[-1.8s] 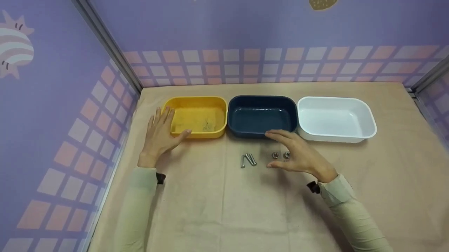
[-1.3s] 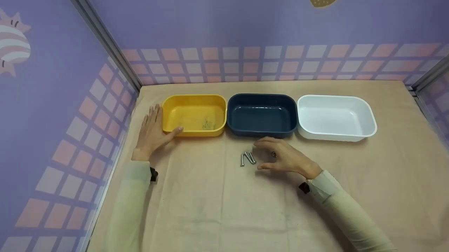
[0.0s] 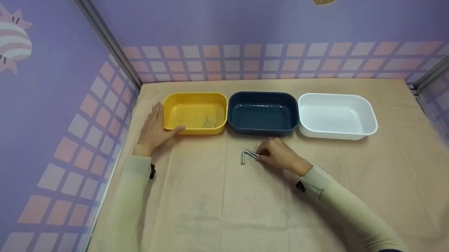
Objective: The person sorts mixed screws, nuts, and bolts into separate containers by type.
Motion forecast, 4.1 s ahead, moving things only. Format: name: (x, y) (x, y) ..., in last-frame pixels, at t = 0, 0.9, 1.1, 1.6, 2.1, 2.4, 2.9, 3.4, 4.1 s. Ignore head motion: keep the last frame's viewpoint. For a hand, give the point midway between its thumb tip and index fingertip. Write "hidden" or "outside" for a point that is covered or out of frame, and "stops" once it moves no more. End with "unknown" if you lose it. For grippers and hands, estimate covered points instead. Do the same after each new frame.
silver bolt: (253, 153) (251, 147) (248, 144) (233, 130) (215, 116) (205, 110) (191, 103) (188, 100) (178, 125)
right hand: (253, 155) (253, 145) (250, 143) (236, 129) (219, 115) (210, 109) (195, 102) (193, 99) (194, 98)

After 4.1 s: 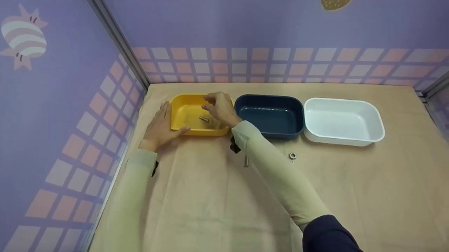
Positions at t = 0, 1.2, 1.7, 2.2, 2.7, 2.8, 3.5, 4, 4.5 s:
right hand: (200, 100) (210, 108) (225, 117) (238, 133) (249, 145) (251, 147) (253, 157) (254, 156) (255, 152)

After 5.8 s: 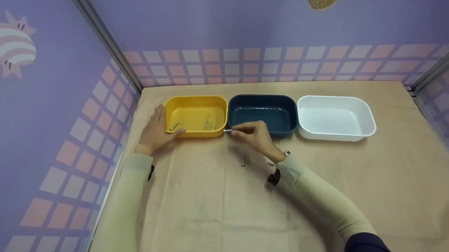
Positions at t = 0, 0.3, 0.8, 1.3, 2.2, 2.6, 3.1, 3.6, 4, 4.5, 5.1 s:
silver bolt: (229, 130) (222, 124) (212, 114) (198, 110) (208, 113) stops
right hand: (229, 129) (223, 122) (212, 113) (196, 107) (192, 102) (196, 101) (203, 102) (213, 105) (218, 112) (228, 121) (237, 138)

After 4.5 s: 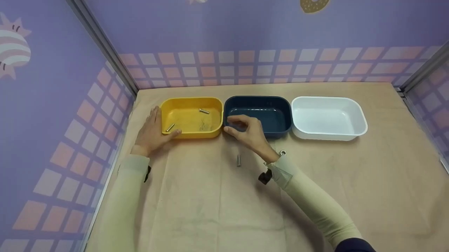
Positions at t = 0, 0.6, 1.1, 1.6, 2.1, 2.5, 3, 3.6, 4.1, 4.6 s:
silver bolt: (239, 160) (239, 160) (239, 160) (239, 159) (237, 158) (236, 159) (235, 158) (232, 142) (219, 129) (204, 123)
right hand: (224, 121) (233, 139) (236, 156) (236, 162) (236, 159) (236, 158) (236, 156) (231, 141) (218, 128) (204, 121)

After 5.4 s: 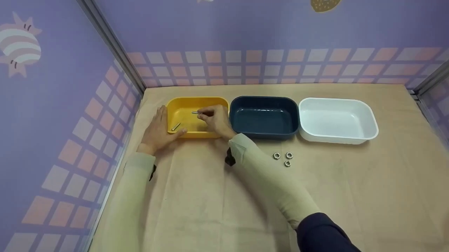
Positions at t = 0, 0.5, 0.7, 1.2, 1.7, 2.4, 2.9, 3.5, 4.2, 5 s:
silver bolt: (198, 113) (196, 129) stops
right hand: (195, 112) (194, 112) (195, 111) (201, 111) (212, 113) (231, 125) (251, 141) (265, 155) (266, 162) (266, 161)

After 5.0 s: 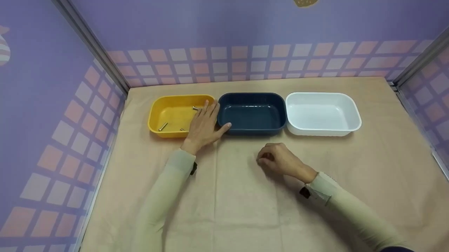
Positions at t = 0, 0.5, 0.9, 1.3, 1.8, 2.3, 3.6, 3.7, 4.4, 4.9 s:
tiny metal screw: (258, 160) (258, 151) (257, 140) (255, 131) (254, 127) (255, 119) (252, 105) (252, 105) (247, 119) (247, 119)
right hand: (256, 158) (257, 150) (255, 139) (253, 131) (253, 126) (252, 119) (249, 103) (249, 103) (252, 107) (254, 119)

